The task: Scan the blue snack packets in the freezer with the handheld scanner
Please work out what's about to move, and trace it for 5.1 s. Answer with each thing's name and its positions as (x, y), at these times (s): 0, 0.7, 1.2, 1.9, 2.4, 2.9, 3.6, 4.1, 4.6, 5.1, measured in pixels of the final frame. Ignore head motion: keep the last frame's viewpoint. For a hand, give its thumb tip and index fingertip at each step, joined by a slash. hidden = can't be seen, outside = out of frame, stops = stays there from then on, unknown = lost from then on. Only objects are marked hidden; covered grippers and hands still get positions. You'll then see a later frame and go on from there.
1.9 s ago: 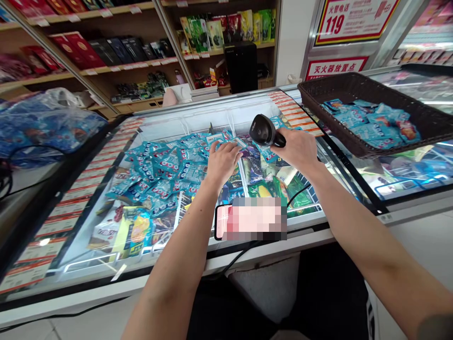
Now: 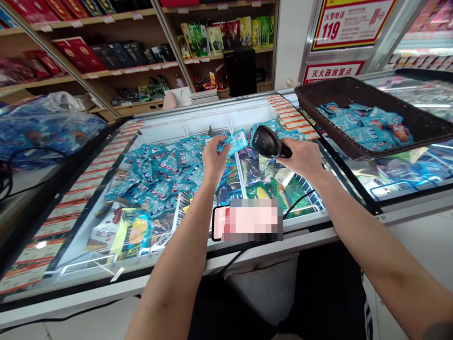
black handheld barcode scanner: (269, 143) (265, 150) (265, 150) (268, 146) (267, 147) (271, 145) (289, 128) (319, 106) (304, 112) (274, 132)
left hand: (229, 146)/(227, 139) (228, 147)/(227, 141) (227, 147)/(228, 141) (239, 156)/(239, 143) (226, 157)/(229, 149) (213, 161)/(220, 150) (230, 153)/(231, 142) (294, 133)/(285, 122) (297, 152)/(288, 137) (273, 148)/(270, 139)
right hand: (277, 155)/(280, 146) (274, 160)/(274, 150) (273, 159)/(274, 151) (275, 157)/(277, 147) (275, 158)/(278, 148) (278, 156)/(280, 148) (290, 142)/(297, 136) (311, 117)/(310, 123) (300, 126)/(302, 127) (278, 145)/(283, 137)

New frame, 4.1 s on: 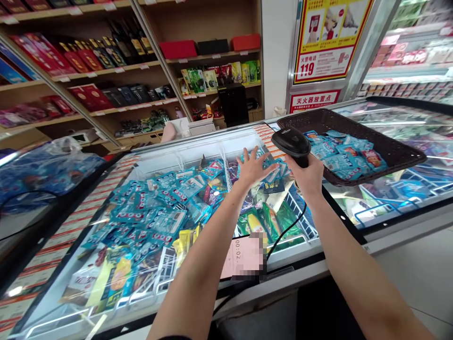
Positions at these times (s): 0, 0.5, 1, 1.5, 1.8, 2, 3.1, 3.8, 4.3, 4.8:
black handheld barcode scanner: (293, 145) (281, 151) (257, 168) (242, 169) (242, 177) (239, 183) (239, 186) (244, 178) (247, 177) (247, 173)
blue snack packet: hidden hidden (244, 184) (225, 185) (217, 186) (213, 182) (212, 180) hidden hidden hidden
left hand: (277, 166)/(270, 154) (282, 183)/(274, 167) (257, 183)/(256, 172) (226, 193)/(214, 189) (207, 185)/(203, 186) (204, 185)/(199, 188) (201, 185)/(200, 184) (181, 191)/(172, 180) (213, 193)/(214, 190) (243, 200)/(234, 185)
right hand: (287, 156)/(289, 158) (278, 164)/(282, 163) (261, 180)/(266, 171) (248, 181)/(252, 173) (247, 188)/(253, 180) (248, 191)/(250, 182) (249, 194)/(249, 184) (252, 189)/(255, 180) (253, 188)/(257, 179) (254, 184)/(259, 176)

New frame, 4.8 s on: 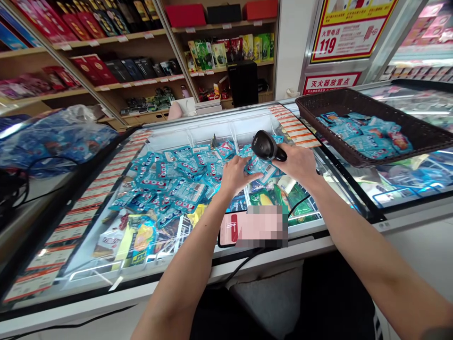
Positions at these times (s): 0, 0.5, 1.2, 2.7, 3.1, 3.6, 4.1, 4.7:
black handheld barcode scanner: (267, 146) (266, 147) (263, 152) (261, 156) (262, 155) (265, 151) stops
blue snack packet: (253, 165) (246, 165) (233, 154) (221, 156) hidden hidden hidden hidden
left hand: (261, 173)/(251, 159) (237, 161)/(235, 164) (228, 155)/(221, 157) (214, 161)/(205, 148) (220, 165)/(225, 162) (212, 164)/(213, 157) (232, 165)/(234, 162) (246, 166)/(234, 161)
right hand: (274, 158)/(278, 151) (272, 158)/(278, 152) (270, 162)/(273, 155) (268, 165)/(270, 156) (269, 165)/(271, 157) (271, 161)/(275, 155) stops

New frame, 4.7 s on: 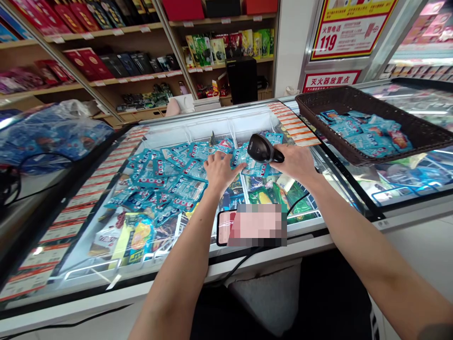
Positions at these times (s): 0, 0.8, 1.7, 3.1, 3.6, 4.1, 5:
blue snack packet: (243, 158) (233, 153) (234, 151) hidden hidden hidden hidden
blue snack packet: hidden hidden hidden hidden (249, 154) (248, 154) (232, 148)
left hand: (245, 164)/(232, 159) (225, 156)/(222, 153) (227, 156)/(223, 152) (224, 161)/(226, 150) (228, 165)/(238, 155) (249, 156)/(242, 146) (227, 149)/(218, 149)

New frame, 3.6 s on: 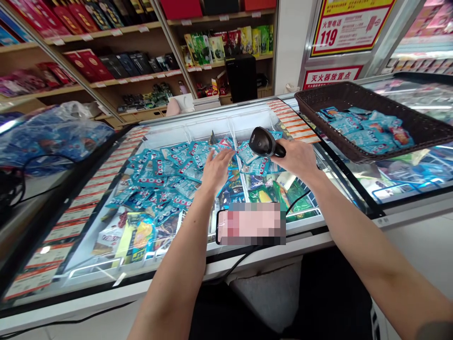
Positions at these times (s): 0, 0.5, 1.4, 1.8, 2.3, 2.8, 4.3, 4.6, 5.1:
black handheld barcode scanner: (265, 143) (266, 143) (259, 151) (257, 153) (257, 154) (261, 148) (264, 145) (263, 144) (261, 148)
blue snack packet: (247, 153) (246, 152) (230, 147) (230, 147) (229, 148) hidden hidden hidden hidden
blue snack packet: hidden hidden hidden hidden hidden (252, 167) (248, 162) (242, 160) (228, 143)
left hand: (226, 164)/(236, 153) (248, 155)/(240, 144) (225, 148)/(216, 148) unknown
right hand: (272, 154)/(277, 149) (272, 154)/(277, 148) (268, 161)/(269, 153) (267, 163)/(268, 154) (266, 163)/(268, 155) (269, 159)/(272, 152) stops

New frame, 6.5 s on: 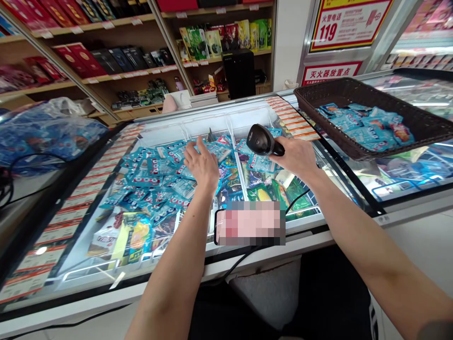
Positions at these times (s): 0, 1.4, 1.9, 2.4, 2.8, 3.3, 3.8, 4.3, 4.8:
blue snack packet: hidden (250, 159) (245, 154) (231, 142) (234, 143) (235, 144) (234, 145) (228, 153) hidden
left hand: (214, 152)/(205, 136) (252, 167)/(250, 160) (235, 152)/(230, 152) (229, 150)/(225, 146) (231, 151)/(226, 147) (232, 150)/(227, 148) (231, 151)/(226, 146) (223, 157)/(229, 143) (236, 151)/(234, 152)

